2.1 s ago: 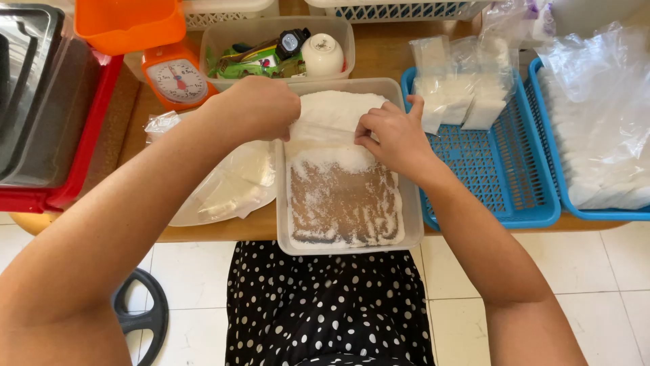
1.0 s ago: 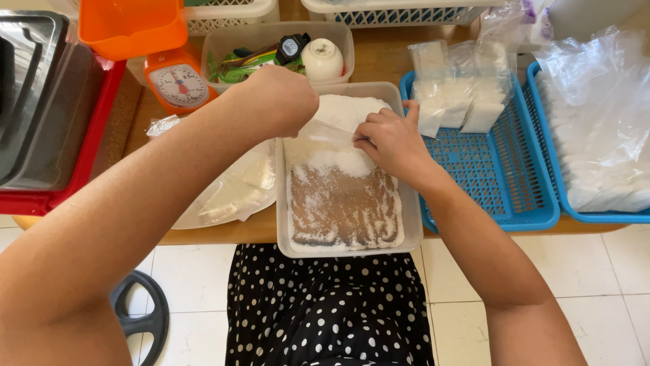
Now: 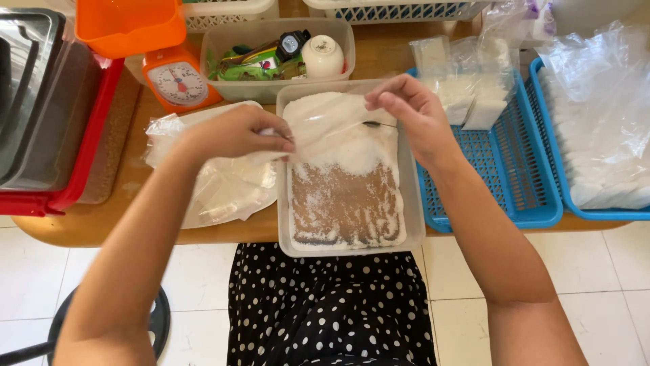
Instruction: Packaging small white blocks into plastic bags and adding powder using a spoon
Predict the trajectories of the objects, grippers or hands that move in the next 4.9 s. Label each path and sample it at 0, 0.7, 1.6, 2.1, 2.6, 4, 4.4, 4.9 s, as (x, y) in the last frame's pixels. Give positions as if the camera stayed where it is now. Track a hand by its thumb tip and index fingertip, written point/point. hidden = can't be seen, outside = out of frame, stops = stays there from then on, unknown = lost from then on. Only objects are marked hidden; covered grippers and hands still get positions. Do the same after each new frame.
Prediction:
clear plastic bag of white powder: (310, 129) (348, 150) (334, 142) (335, 133) (332, 135) (336, 138) (333, 135) (334, 144)
left hand: (292, 152)/(293, 147) (348, 171)/(351, 169) (329, 119)/(347, 117) (347, 144)/(347, 119) (329, 129)/(335, 118) (346, 152)/(346, 140) (346, 149)/(347, 136) (335, 143)/(339, 145)
right hand: (382, 96)/(374, 91) (395, 91)/(396, 91) (335, 172)/(340, 167) (336, 157)/(337, 163) (337, 160)/(349, 180) (338, 170)/(353, 186) (338, 159)/(351, 178) (347, 145)/(336, 142)

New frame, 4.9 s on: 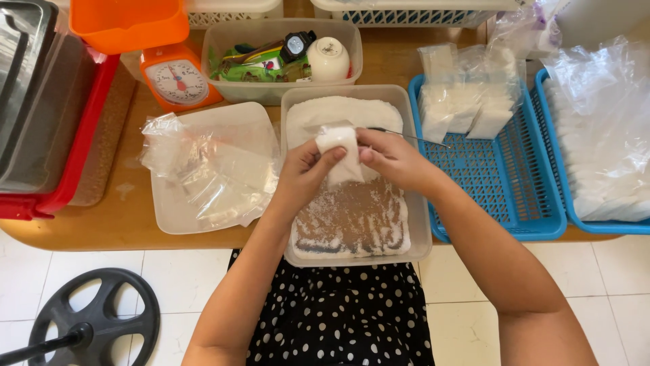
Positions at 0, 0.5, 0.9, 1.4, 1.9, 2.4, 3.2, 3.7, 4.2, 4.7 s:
clear plastic bag of white powder: (340, 150) (363, 164) (362, 164) (364, 165) (353, 160) (357, 161) (341, 134) (330, 129) (321, 141) (328, 130)
left hand: (343, 150)/(346, 152) (366, 194)/(365, 180) (362, 185)/(355, 187) (365, 189)/(367, 181) (359, 170)/(359, 171) (365, 180)/(365, 167) (337, 151)/(312, 162) (318, 153)/(309, 158) (290, 155)/(289, 141) (288, 125)/(283, 120)
right hand: (354, 152)/(341, 148) (376, 122)/(344, 120) (377, 130)/(344, 118) (365, 128)/(339, 129) (365, 135)/(337, 125) (369, 137)/(340, 127) (432, 86)/(426, 75) (434, 81)/(432, 74) (356, 150)/(363, 145) (367, 143)/(370, 143)

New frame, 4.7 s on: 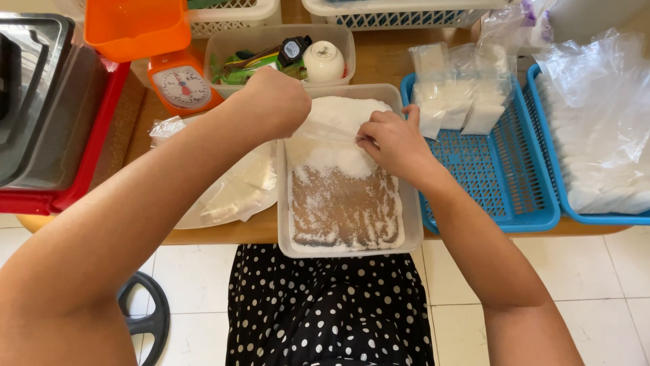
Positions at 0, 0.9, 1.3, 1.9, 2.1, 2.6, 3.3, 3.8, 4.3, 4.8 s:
clear plastic bag of white powder: (325, 128) (334, 125) (315, 116) (353, 146) (358, 154) (346, 136) (338, 135) (334, 136) (337, 144) (335, 147)
left hand: (287, 124)/(282, 119) (285, 108)/(286, 124) (275, 118)/(264, 114) (361, 161)/(368, 153) (364, 177)/(372, 157) (358, 149)/(355, 136) (352, 145)/(356, 126) (346, 133)/(350, 139) (342, 135)/(348, 130) (316, 112)/(338, 111)
right hand: (363, 141)/(366, 140) (358, 142)/(363, 142) (361, 123)/(365, 125) (403, 85)/(391, 79) (402, 89)/(396, 90) (378, 128)/(357, 91) (339, 157)/(343, 177) (341, 157)/(341, 175) (335, 169)/(335, 173) (330, 159)/(323, 168)

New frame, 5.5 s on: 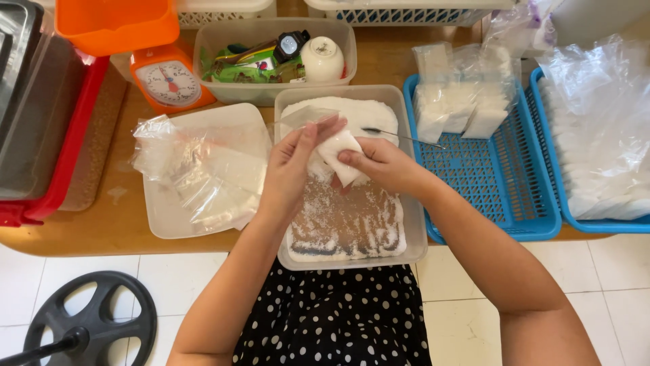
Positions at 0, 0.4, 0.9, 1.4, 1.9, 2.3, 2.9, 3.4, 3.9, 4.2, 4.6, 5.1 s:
clear plastic bag of white powder: (340, 153) (353, 157) (351, 157) (347, 150) (336, 158) (338, 162) (342, 157) (350, 159) (339, 162) (341, 160) (352, 152) (353, 155)
left hand: (315, 120)/(338, 121) (347, 151)/(362, 124) (349, 150)/(364, 127) (320, 133)/(332, 105) (318, 127)/(341, 126) (319, 129)/(343, 129) (316, 120)/(341, 110) (337, 140)/(358, 124) (309, 121)/(338, 112) (310, 121)/(340, 111) (336, 141)/(357, 136) (347, 149)/(362, 133)
right hand: (336, 160)/(333, 174) (340, 153)/(338, 169) (342, 154)/(336, 166) (339, 159)/(339, 173) (333, 172)/(331, 174) (340, 169)/(342, 179) (337, 158)/(341, 179) (343, 156)/(344, 175) (335, 195)/(337, 203) (335, 184)/(331, 193) (344, 161)/(338, 177) (342, 167)/(338, 183)

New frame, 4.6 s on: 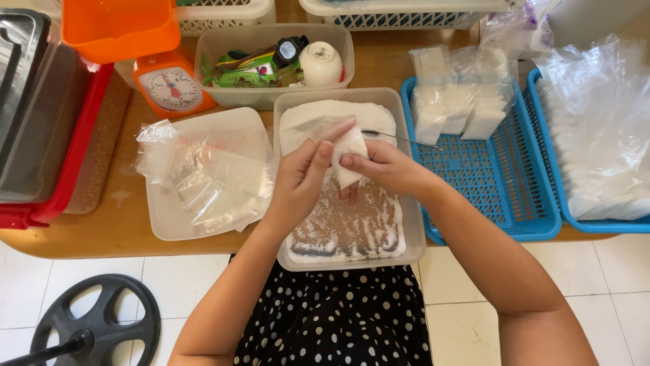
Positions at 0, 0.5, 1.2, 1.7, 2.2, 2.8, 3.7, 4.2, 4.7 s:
clear plastic bag of white powder: (348, 155) (350, 158) (343, 159) (341, 157) (345, 156) (351, 159) (348, 172) (364, 175) (432, 124)
left hand: (332, 143)/(352, 138) (343, 151)/(357, 135) (315, 130)/(343, 121) (309, 127)/(336, 114) (320, 128)/(344, 115) (332, 143)/(352, 133) (343, 148)/(366, 145) (370, 190)/(374, 173) (364, 187)/(371, 182)
right hand: (341, 164)/(335, 179) (339, 170)/(336, 185) (343, 165)/(341, 183) (341, 158)/(340, 176) (336, 170)/(336, 181) (340, 166)/(342, 183) (356, 143)/(334, 134) (369, 140)/(348, 133) (516, 49)/(499, 36)

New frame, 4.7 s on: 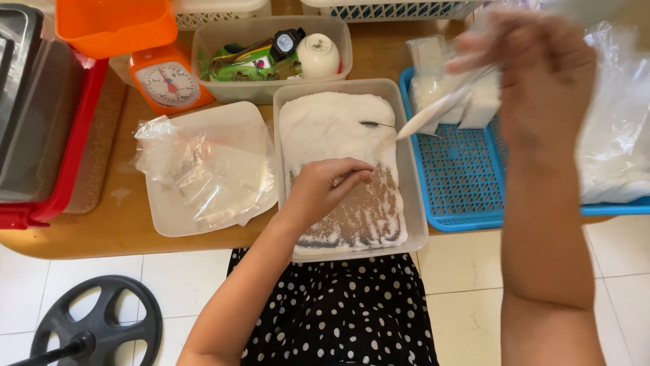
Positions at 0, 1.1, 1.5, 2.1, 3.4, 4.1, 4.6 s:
clear plastic bag of white powder: (435, 110) (479, 103) stops
left hand: (366, 177)/(372, 172) (360, 171)/(369, 154) (359, 173)/(368, 156) (218, 152)/(212, 135) (247, 183)/(235, 170) (238, 137)/(221, 134) (223, 134)/(219, 135)
right hand: (516, 33)/(498, 21) (487, 53)/(480, 52) (527, 31)/(542, 19) (367, 133)/(367, 121) (312, 163)/(317, 158) stops

